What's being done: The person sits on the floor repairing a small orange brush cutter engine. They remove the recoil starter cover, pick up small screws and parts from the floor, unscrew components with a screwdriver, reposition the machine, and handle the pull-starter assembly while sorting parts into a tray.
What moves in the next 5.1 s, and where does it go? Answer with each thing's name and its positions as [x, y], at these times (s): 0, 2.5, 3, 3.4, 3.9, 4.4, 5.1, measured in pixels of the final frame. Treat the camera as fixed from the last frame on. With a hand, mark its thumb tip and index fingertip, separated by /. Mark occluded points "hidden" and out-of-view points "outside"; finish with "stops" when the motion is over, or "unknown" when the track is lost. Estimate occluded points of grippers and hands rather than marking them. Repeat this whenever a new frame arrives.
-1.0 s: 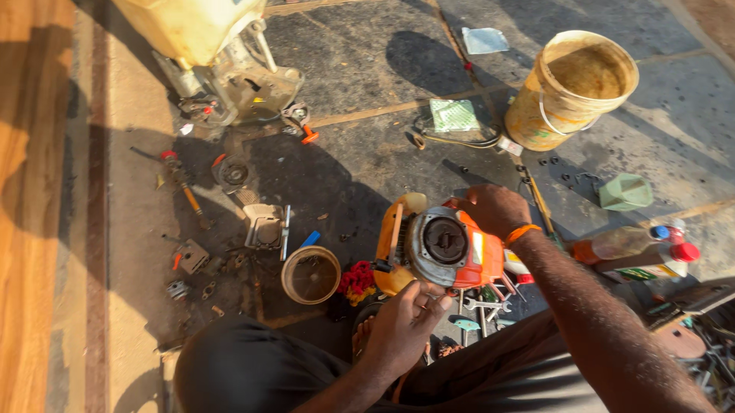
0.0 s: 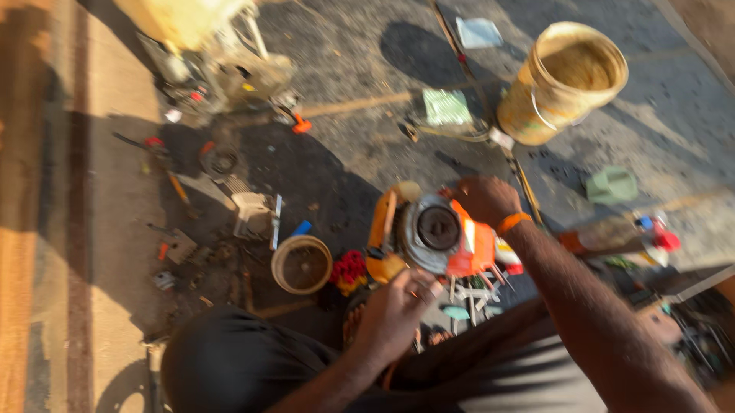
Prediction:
teal T-handle screwdriver: [456, 313] hidden hidden hidden [544, 272] [510, 270] hidden
left hand: [438, 286]/[430, 285] [318, 257]/[296, 234] [444, 287]/[436, 252] [427, 273]/[414, 245] [435, 271]/[449, 255] [441, 275]/[453, 270] [455, 278]/[461, 263]
right hand: [448, 195]/[464, 197] [527, 314]/[532, 305] [557, 249]/[569, 241] unknown

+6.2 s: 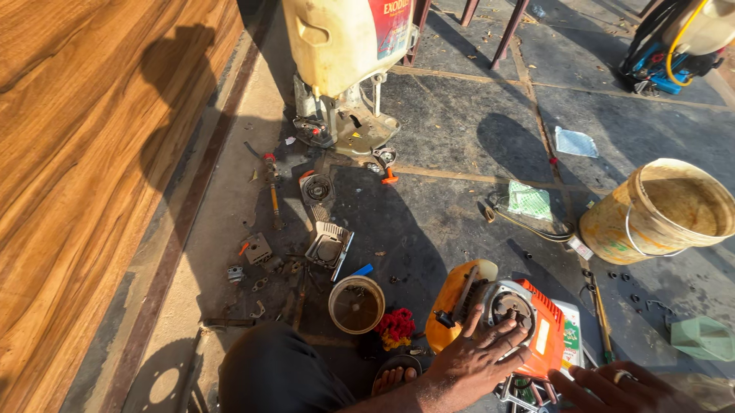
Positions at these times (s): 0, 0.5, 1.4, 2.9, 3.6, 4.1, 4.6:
teal T-handle screwdriver: hidden hidden hidden outside [582, 407] [579, 401] [588, 402]
left hand: [506, 373]/[525, 351] [505, 376]/[523, 350] [509, 384]/[524, 342] [504, 403]/[521, 327] [510, 402]/[524, 327] stops
right hand: [568, 406]/[551, 369] outside/[554, 375] [569, 409]/[553, 373] outside/[560, 382] outside/[556, 378] outside/[551, 347] [573, 386]/[562, 340]

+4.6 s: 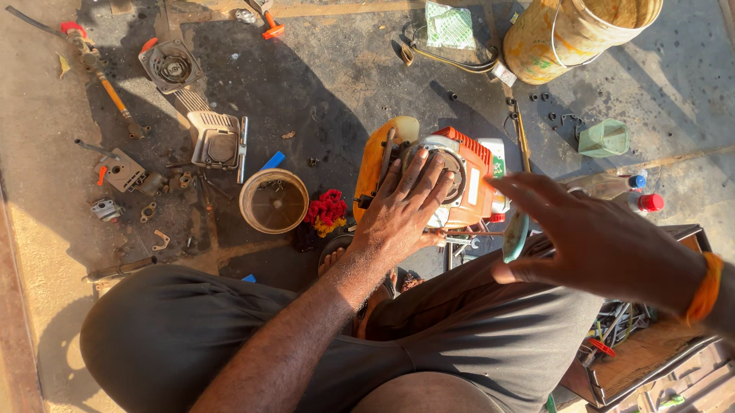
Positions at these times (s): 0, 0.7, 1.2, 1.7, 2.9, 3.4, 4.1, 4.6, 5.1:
teal T-handle screwdriver: [514, 235] [497, 242] hidden hidden [508, 241] [496, 244] [519, 249] [511, 245] [504, 243]
left hand: [443, 247]/[449, 173] [443, 246]/[451, 172] [444, 246]/[448, 172] [445, 245]/[448, 172] [438, 247]/[449, 174] [438, 246]/[447, 175] [442, 245]/[450, 173] [440, 248]/[448, 175] [426, 215]/[445, 167]
right hand: [501, 225]/[489, 179] [497, 258]/[480, 217] [517, 249]/[511, 219] [511, 247]/[506, 209] [494, 225]/[493, 189] [487, 215]/[478, 203] [502, 286]/[477, 204] [547, 253]/[498, 223] [491, 266]/[502, 225]

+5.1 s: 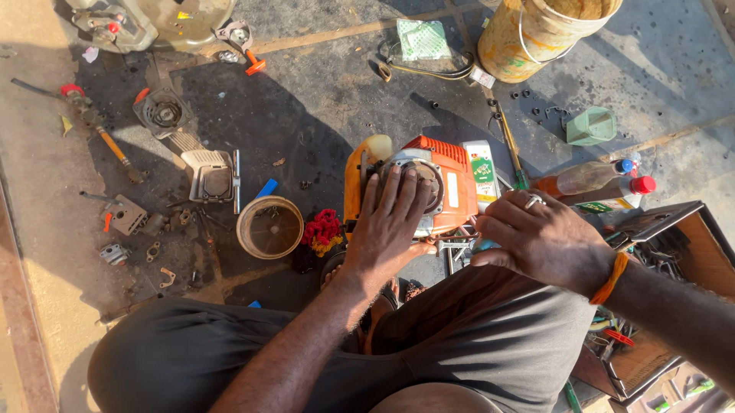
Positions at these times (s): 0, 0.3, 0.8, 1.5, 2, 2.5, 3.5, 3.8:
orange brush cutter engine: [415, 189] [418, 191] [417, 192] [418, 193] [419, 197] [403, 208] [399, 200] [399, 200]
teal T-handle screwdriver: [485, 243] [480, 248] [474, 242] [529, 188] [478, 172] [468, 245] [492, 215] [483, 215]
left hand: [417, 224]/[426, 176] [418, 253]/[409, 153] [425, 252]/[405, 153] [417, 253]/[410, 153] [392, 239]/[402, 171] [377, 195]/[392, 159] [450, 228]/[440, 212] [451, 227]/[444, 210]
right hand: [475, 267]/[481, 227] [474, 270]/[477, 228] [456, 246]/[480, 234] [521, 201]/[522, 187] [467, 173]/[474, 168] [458, 249]/[466, 241] [482, 226]/[493, 207] [478, 228]/[486, 206]

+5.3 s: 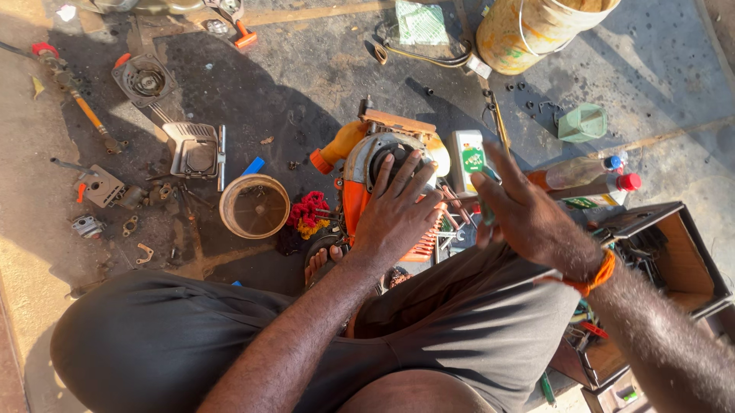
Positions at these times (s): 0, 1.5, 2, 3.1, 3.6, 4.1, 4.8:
teal T-handle screwdriver: [487, 203] hidden [471, 212] [489, 188] [488, 210] [483, 217] [479, 212]
right hand: [478, 181]/[486, 145] [480, 242]/[458, 189] [451, 217]/[468, 181] [468, 195]/[468, 163] [524, 228]/[478, 199] [470, 222]/[493, 223] [455, 201]/[454, 177]

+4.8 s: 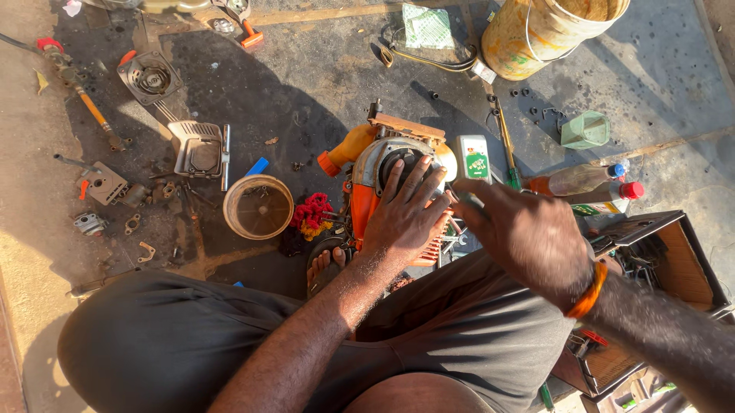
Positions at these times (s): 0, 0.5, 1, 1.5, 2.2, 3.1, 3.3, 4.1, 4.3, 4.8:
teal T-handle screwdriver: [488, 221] [486, 217] [500, 218] [476, 229] [503, 207] [502, 220] [502, 223] [484, 243] [470, 232] [471, 251]
left hand: [448, 216]/[439, 199] [448, 214]/[440, 198] [447, 212]/[438, 198] [445, 213]/[438, 199] [443, 214]/[440, 202] [444, 215]/[441, 200] [444, 213]/[438, 200] [448, 214]/[444, 201] [431, 216]/[426, 215] [437, 211]/[440, 199]
right hand: [465, 210]/[465, 185] [497, 237]/[474, 189] [487, 216]/[491, 162] [511, 245]/[469, 202] [510, 265]/[471, 218] [458, 242]/[453, 212] [475, 225]/[473, 195] [455, 212]/[462, 215] [448, 253]/[445, 184] [473, 250]/[464, 234]

